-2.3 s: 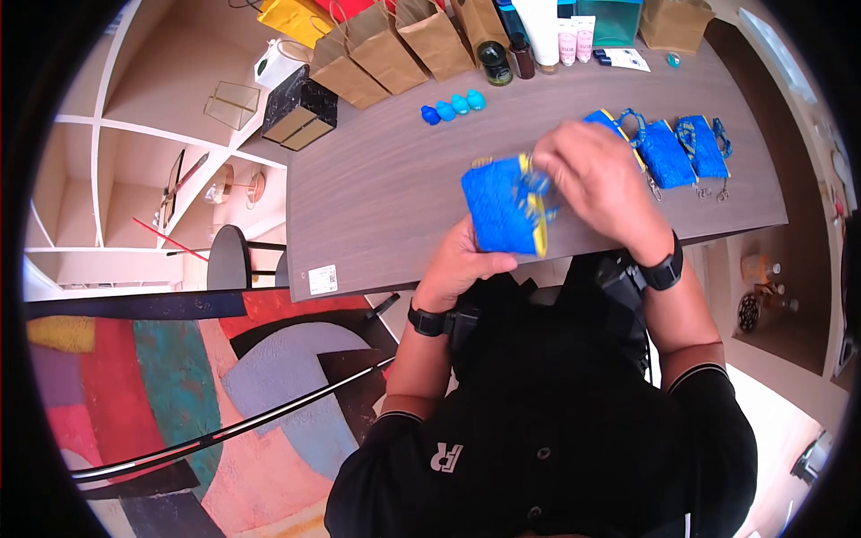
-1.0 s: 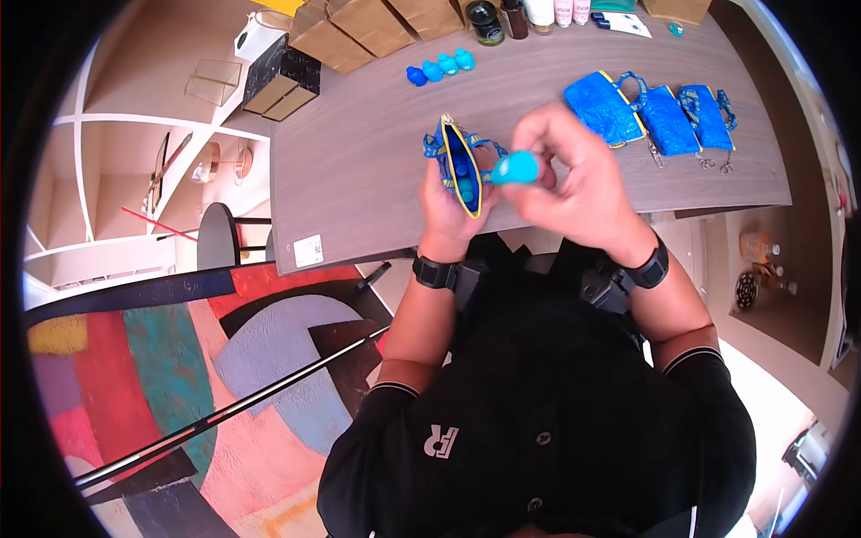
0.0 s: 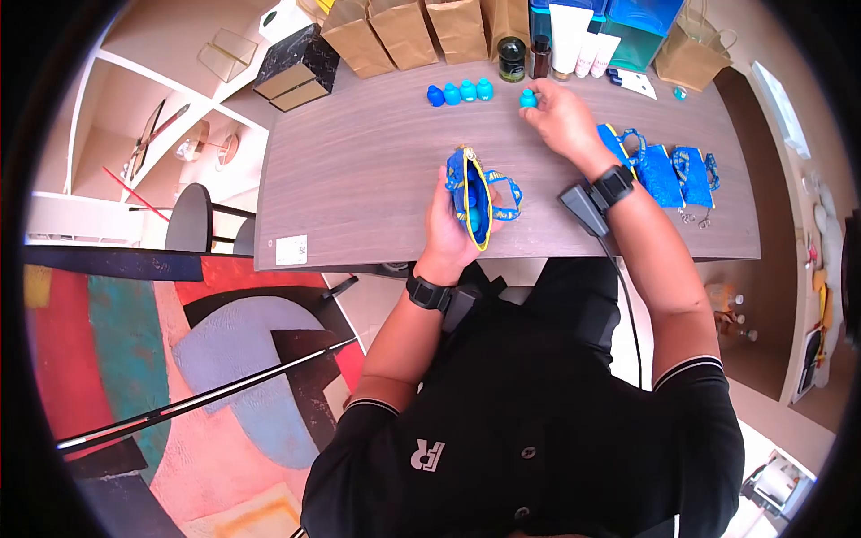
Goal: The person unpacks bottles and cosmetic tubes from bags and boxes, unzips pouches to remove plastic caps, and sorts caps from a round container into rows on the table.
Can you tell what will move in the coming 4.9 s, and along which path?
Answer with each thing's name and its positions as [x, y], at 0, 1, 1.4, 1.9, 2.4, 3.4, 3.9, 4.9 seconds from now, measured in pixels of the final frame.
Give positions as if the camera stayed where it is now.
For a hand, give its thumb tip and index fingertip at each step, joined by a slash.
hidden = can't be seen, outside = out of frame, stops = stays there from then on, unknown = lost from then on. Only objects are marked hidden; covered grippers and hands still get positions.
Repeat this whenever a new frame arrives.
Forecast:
blue zip pouch with yellow trim: [468, 198] [470, 198] [473, 184] [476, 180] [485, 187] [475, 185] [470, 184] [479, 173]
blue zip pouch with yellow trim: [612, 145] [612, 145] [636, 169] [632, 159] stops
turquoise plastic cap: [527, 98] [501, 89] stops
left hand: [435, 169]/[476, 176] [436, 171]/[475, 171] [440, 169]/[475, 161] [439, 164]/[474, 150] [451, 169]/[486, 149] [436, 167]/[472, 156] [432, 168]/[467, 156] [447, 162]/[475, 142]
right hand: [525, 110]/[530, 92] [530, 118]/[530, 95] [598, 163]/[600, 141] [552, 200]/[545, 180] [507, 184]/[502, 167] [527, 91]/[535, 86] [515, 101]/[518, 93] [503, 174]/[499, 157]

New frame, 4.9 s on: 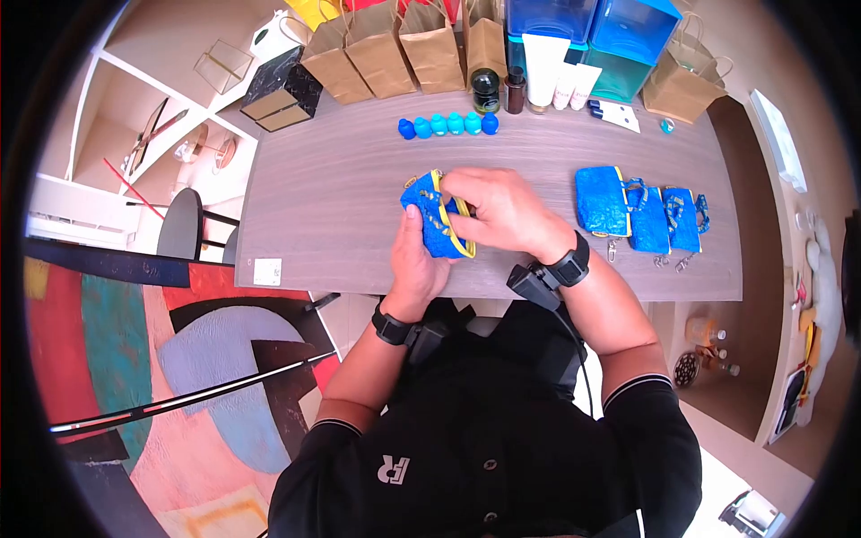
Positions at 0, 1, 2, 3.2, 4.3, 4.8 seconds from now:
blue zip pouch with yellow trim: [436, 215] [429, 222] [410, 228] [424, 224] [429, 227] [480, 223]
left hand: [403, 205]/[435, 183] [398, 206]/[434, 193] [392, 206]/[427, 194] [399, 207]/[435, 183] [401, 208]/[436, 187] [430, 222]/[455, 204]
right hand: [454, 220]/[451, 203] [517, 128]/[520, 117] [471, 170]/[468, 158] [518, 129]/[515, 117] [516, 130]/[522, 115] [508, 231]/[516, 183]

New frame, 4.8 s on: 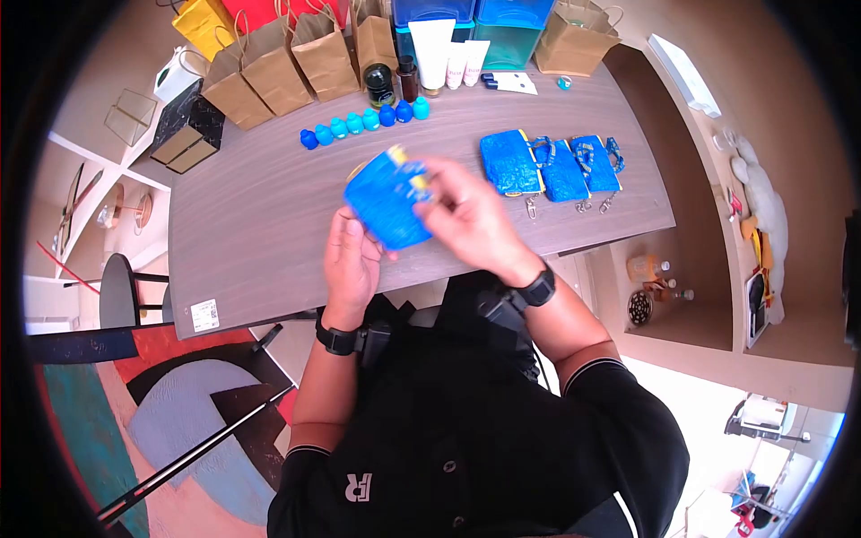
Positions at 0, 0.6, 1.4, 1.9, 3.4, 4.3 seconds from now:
blue zip pouch with yellow trim: [389, 199] [541, 108] stops
blue zip pouch with yellow trim: [562, 171] [561, 171] [587, 195] [464, 161] [390, 149] [401, 150]
left hand: [345, 219]/[366, 197] [450, 232]/[452, 194] [513, 224]/[510, 180] [441, 138]/[464, 137] [346, 120]/[388, 116] [408, 159]/[421, 128]
right hand: [422, 209]/[420, 162] [565, 178]/[586, 170] [583, 202]/[613, 176] [512, 165]/[538, 118] [415, 197]/[425, 193] [443, 174]/[450, 172]

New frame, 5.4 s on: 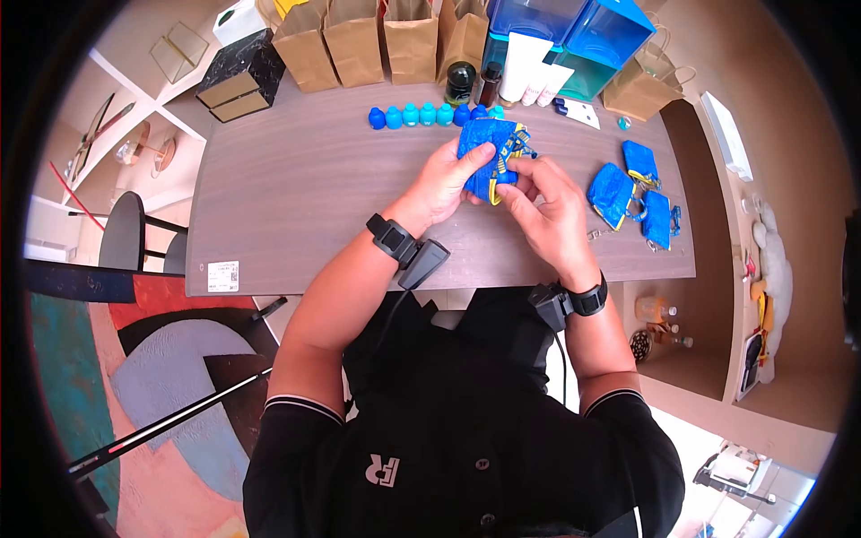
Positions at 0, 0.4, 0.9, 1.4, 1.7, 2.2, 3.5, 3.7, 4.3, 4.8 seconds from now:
blue zip pouch with yellow trim: [490, 159] [480, 152] [347, 101] [344, 95] [398, 126] hidden [455, 141] [438, 124] [463, 145] [433, 119]
dark blue plastic cap: hidden [531, 164] [525, 120] [511, 118] stops
left hand: [487, 140]/[498, 145] [472, 129]/[491, 134] [314, 95]/[358, 90] [308, 93]/[351, 86] [368, 96]/[412, 99] unknown
right hand: [504, 194]/[509, 169] [550, 165]/[548, 151] [528, 116]/[530, 110] [520, 117]/[517, 106] [525, 124]/[522, 107] [530, 126]/[525, 109] [508, 100]/[499, 80] [495, 125]/[490, 107] [477, 139]/[482, 129] [554, 100]/[560, 93]

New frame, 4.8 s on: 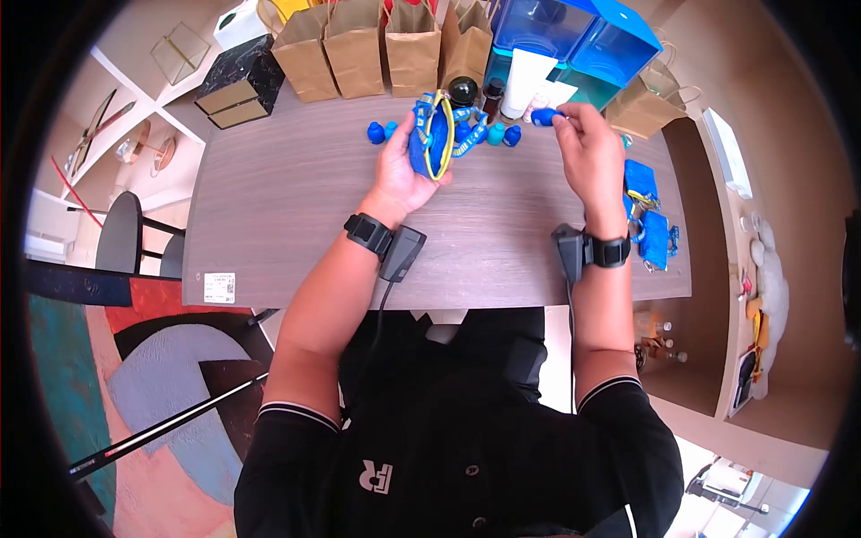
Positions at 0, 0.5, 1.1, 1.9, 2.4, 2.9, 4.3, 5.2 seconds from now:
blue zip pouch with yellow trim: [432, 137] [448, 153] [449, 153] [472, 165] [322, 104] [278, 115] [368, 116] [303, 108]
dark blue plastic cap: [543, 117] [528, 138] stops
turquoise plastic cap: hidden hidden hidden hidden [463, 134] [377, 153] hidden [372, 149]
left hand: [406, 114]/[442, 121] [417, 118]/[452, 124] [421, 117]/[455, 119] [442, 129]/[472, 131] [298, 107]/[327, 105] [257, 117]/[282, 116] [315, 101]/[352, 83] [265, 116]/[288, 107]
right hand: [556, 122]/[563, 114] [539, 133]/[536, 127] [538, 137]/[534, 124] [469, 181]/[477, 169] [465, 147]/[467, 127] [373, 157]/[374, 147] [368, 153]/[370, 140] [391, 150]/[398, 137]

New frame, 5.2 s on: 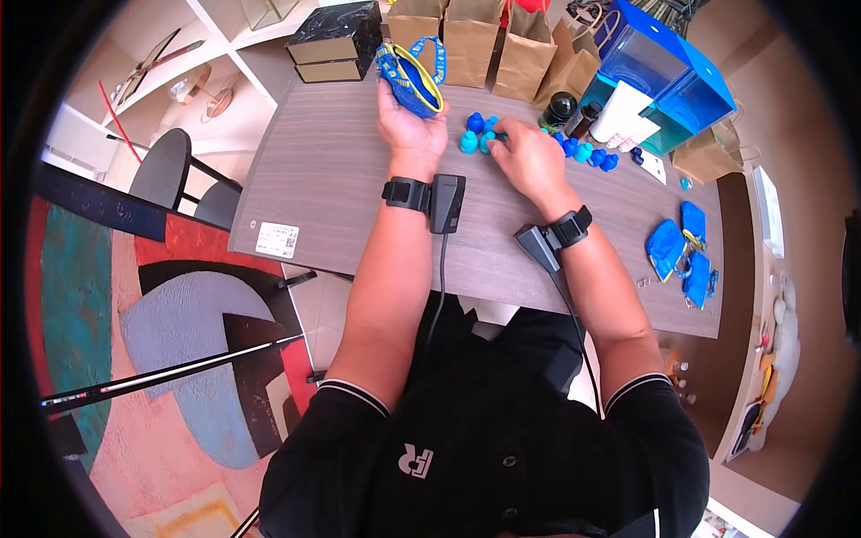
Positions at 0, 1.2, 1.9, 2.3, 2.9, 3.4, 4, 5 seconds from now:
blue zip pouch with yellow trim: [410, 81] [414, 82] [695, 213] [695, 225] stops
blue zip pouch with yellow trim: [697, 278] [697, 278] [697, 278] [697, 278] [724, 281] [585, 242] [496, 217] [495, 230]
left hand: [376, 77]/[404, 74] [386, 72]/[414, 78] [586, 181]/[596, 192] [585, 181]/[591, 190] [585, 196]/[589, 203] [585, 227]/[597, 218] [482, 197]/[506, 195] [484, 219]/[501, 208]
right hand: [494, 143]/[501, 133] [492, 181]/[496, 173] [701, 225]/[710, 218] [720, 264]/[732, 272] [721, 284]/[727, 298] [595, 277]/[632, 239] [546, 283]/[553, 270] [552, 274]/[564, 267]

